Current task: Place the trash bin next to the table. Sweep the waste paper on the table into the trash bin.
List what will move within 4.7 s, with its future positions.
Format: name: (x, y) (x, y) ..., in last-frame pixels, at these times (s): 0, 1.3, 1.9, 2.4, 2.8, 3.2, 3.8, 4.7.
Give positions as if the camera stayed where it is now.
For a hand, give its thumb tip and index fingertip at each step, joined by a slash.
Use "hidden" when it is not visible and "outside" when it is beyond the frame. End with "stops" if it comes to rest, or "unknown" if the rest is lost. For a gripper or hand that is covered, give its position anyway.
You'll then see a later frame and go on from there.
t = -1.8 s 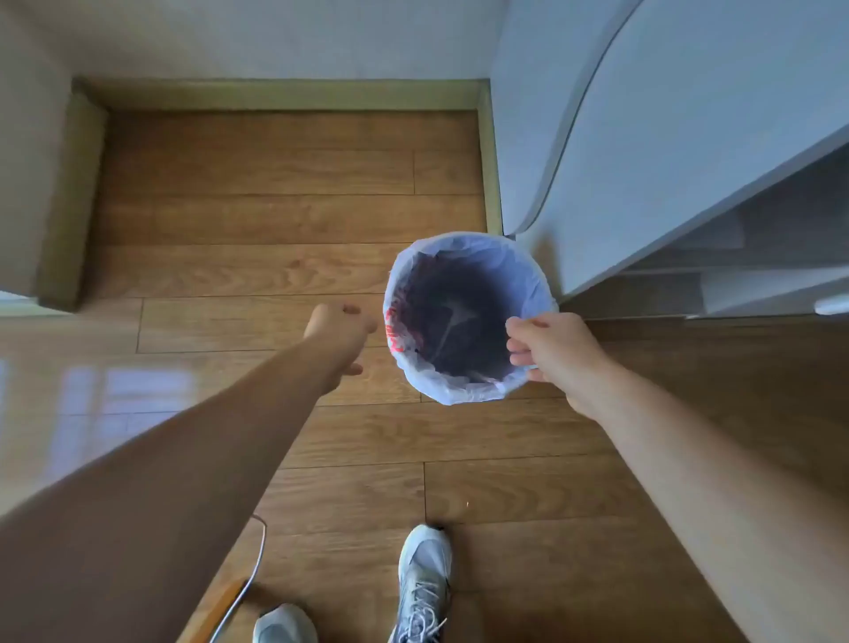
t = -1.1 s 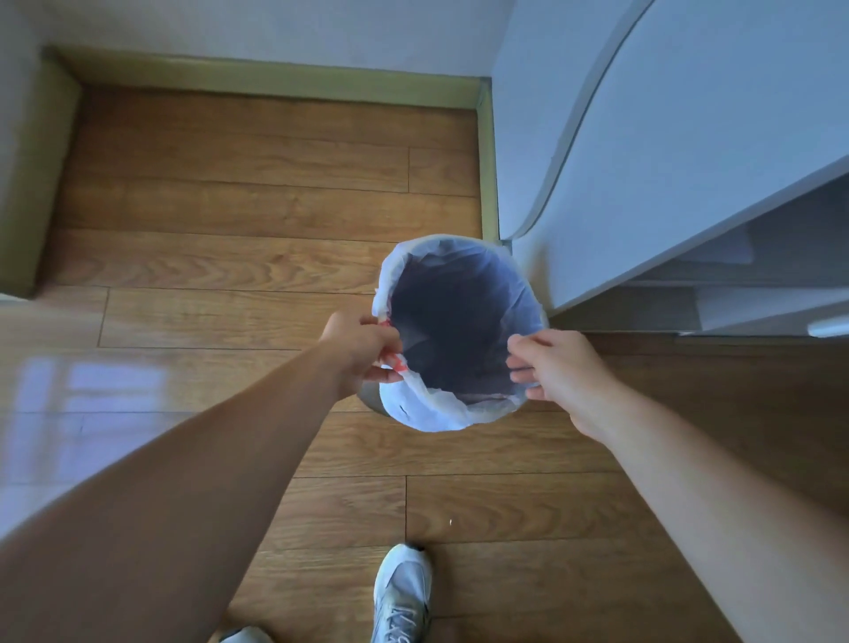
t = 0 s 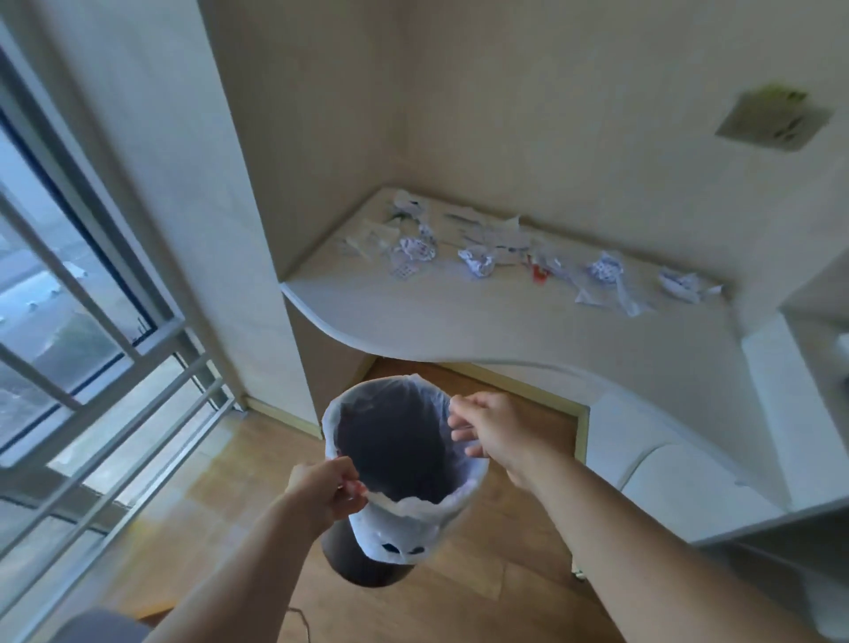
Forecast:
trash bin with white liner: (395, 475) (326, 374) (321, 363) (318, 365) (329, 366) (334, 370) (343, 371) (319, 364)
bunch of white paper scraps: (391, 243) (374, 229) (345, 249) (321, 308) hidden hidden hidden hidden
small written paper scrap: (403, 268) (403, 268) (404, 275) (391, 295) (393, 312) (365, 340) hidden hidden
crumpled paper ball: (478, 260) (478, 260) (478, 260) (478, 260) (478, 260) (478, 260) (413, 282) hidden
green stalk with crumpled paper: (406, 208) (406, 208) (406, 208) (406, 208) (406, 208) (406, 208) (406, 208) (389, 216)
left hand: (350, 484)/(348, 480) (296, 388)/(298, 387) (299, 374)/(300, 371) (291, 375)/(292, 372) (306, 376)/(305, 375) (312, 377)/(312, 376) (314, 380)/(315, 379) (290, 378)/(290, 375)
right hand: (456, 398)/(450, 418) (373, 239)/(386, 217) (359, 276)/(349, 266) (335, 335)/(315, 339) (421, 273)/(424, 255) (363, 336)/(350, 322) (416, 293)/(414, 273) (386, 224)/(388, 197)

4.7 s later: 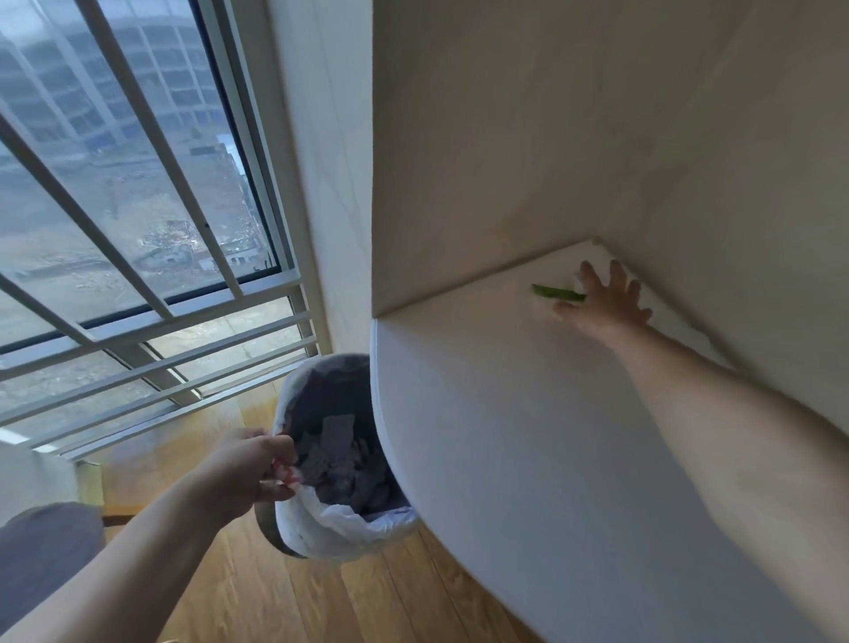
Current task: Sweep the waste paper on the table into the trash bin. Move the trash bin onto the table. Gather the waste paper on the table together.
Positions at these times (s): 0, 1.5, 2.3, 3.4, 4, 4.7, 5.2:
trash bin with white liner: (338, 464) (329, 467) (244, 456) (479, 325) (482, 333) stops
green stalk with crumpled paper: (568, 296) (316, 450) hidden hidden hidden hidden hidden
red wrapper: (773, 545) (773, 545) (773, 545) (773, 545) (773, 545) (773, 545) (756, 551)
left hand: (292, 463)/(293, 461) (267, 477)/(267, 474) (7, 522)/(7, 510) (427, 321)/(418, 300) (377, 290)/(371, 326) (738, 603)/(733, 607) outside
right hand: (554, 306)/(583, 267) (319, 482)/(299, 459) (290, 448)/(306, 415) (715, 295)/(720, 277) (752, 300)/(758, 285) outside outside

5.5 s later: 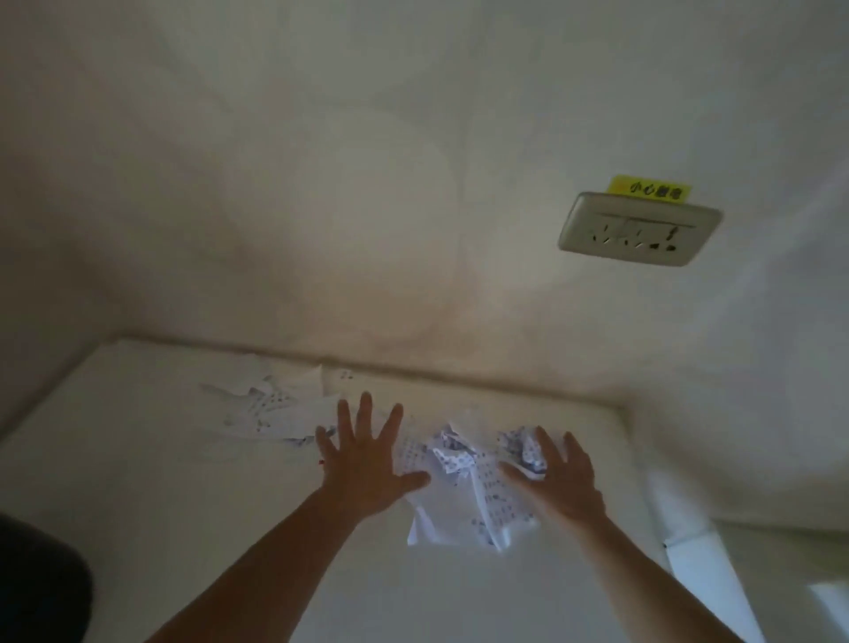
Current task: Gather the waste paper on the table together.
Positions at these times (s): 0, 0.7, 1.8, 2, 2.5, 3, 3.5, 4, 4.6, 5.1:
pile of torn waste paper: (405, 451) (350, 464) (297, 500) (291, 512) (273, 527) (260, 537) (268, 508) (259, 470) (234, 425) (239, 449)
crumpled written paper wad: (523, 448) (356, 430) hidden hidden (150, 451) (150, 451) (171, 448) hidden hidden hidden
red wrapper: (337, 518) (330, 543) hidden hidden (287, 607) (284, 608) (309, 594) stops
left hand: (429, 472)/(394, 401) (322, 482)/(303, 441) (229, 473)/(215, 447) (222, 471)/(164, 453) (251, 620)/(217, 491) (251, 607)/(199, 503) (262, 575)/(193, 487) (257, 528)/(217, 451) (106, 370)/(96, 374) unknown
right hand: (500, 465)/(542, 428) (351, 473)/(385, 422) (265, 431)/(289, 396) (243, 443)/(262, 407) (287, 555)/(283, 442) (253, 585)/(240, 475) (229, 442)/(241, 422) (109, 394)/(128, 365) (133, 377)/(124, 346) (129, 360)/(111, 354)

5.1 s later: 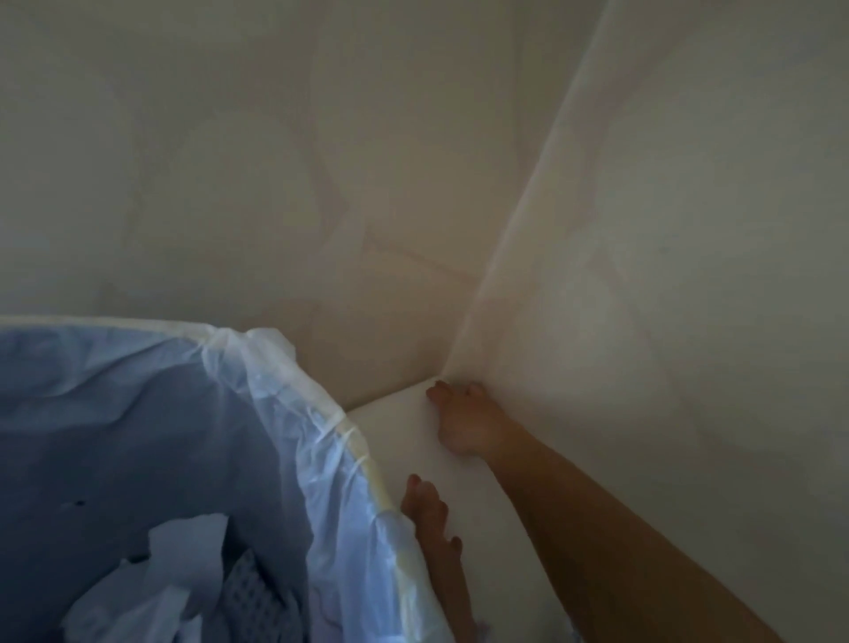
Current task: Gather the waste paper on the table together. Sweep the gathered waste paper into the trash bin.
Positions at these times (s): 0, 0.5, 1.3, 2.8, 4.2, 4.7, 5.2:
trash bin with white liner: (199, 497) (199, 497) (199, 497) (199, 497) (199, 497) (199, 497) (264, 557)
right hand: (447, 417)/(432, 393) (540, 622)/(497, 562) outside outside outside unknown

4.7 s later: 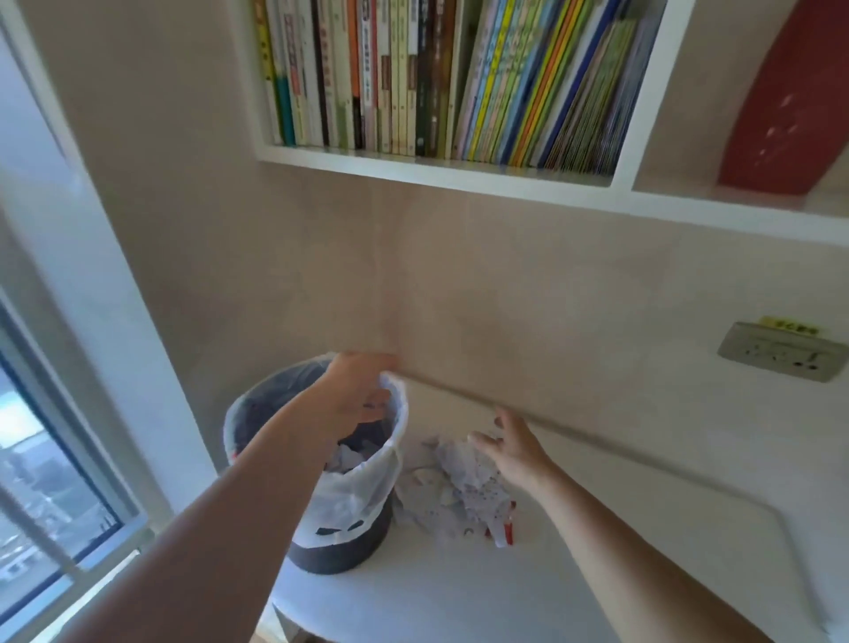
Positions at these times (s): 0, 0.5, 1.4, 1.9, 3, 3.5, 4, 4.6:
trash bin with white liner: (325, 471) (326, 463) outside outside outside outside outside outside
pile of torn waste paper: (454, 487) (454, 487) (454, 487) (454, 487) (441, 487) (342, 536) (292, 617) (285, 639)
left hand: (395, 364)/(399, 366) (247, 463)/(241, 471) outside outside outside outside outside outside
right hand: (468, 434)/(494, 404) (383, 406)/(398, 388) (192, 602)/(192, 601) (322, 584)/(324, 575) (427, 491)/(444, 457) (352, 547)/(351, 491) (319, 620)/(289, 564) outside

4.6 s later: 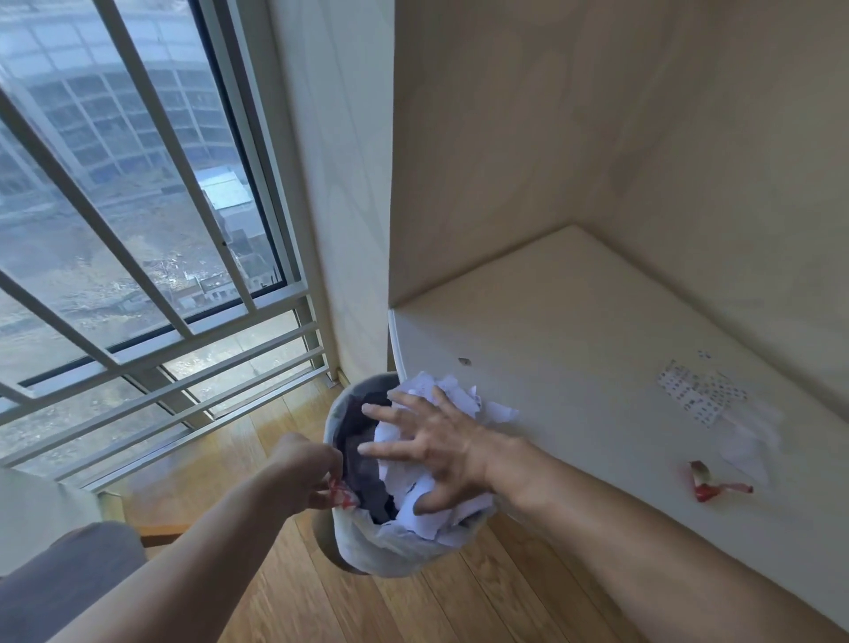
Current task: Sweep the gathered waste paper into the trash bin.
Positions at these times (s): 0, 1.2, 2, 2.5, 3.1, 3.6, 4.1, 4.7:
trash bin with white liner: (391, 484) (407, 509) (478, 545) (470, 536) (471, 535) (456, 530) (428, 517) (397, 507)
pile of torn waste paper: (427, 457) (411, 507) (471, 530) (468, 524) (467, 523) (447, 522) (418, 514) (392, 507)
red wrapper: (711, 485) (711, 485) (711, 485) (711, 485) (711, 485) (741, 462) (554, 412) (387, 519)
flat written paper scraps: (719, 408) (719, 408) (719, 408) (686, 379) (579, 435) (507, 456) (463, 463) (422, 538)
left hand: (335, 480)/(336, 472) (359, 505)/(362, 491) (409, 518)/(413, 506) (411, 506)/(414, 498) (408, 512)/(412, 503) (388, 510)/(391, 498) (356, 506)/(360, 496) (335, 504)/(339, 496)
right hand: (417, 502)/(362, 443) (439, 481)/(444, 436) (687, 444)/(748, 427) (653, 390)/(674, 372) (604, 395)/(609, 359) (648, 431)/(690, 423) (480, 463)/(487, 415) (416, 472)/(411, 424)

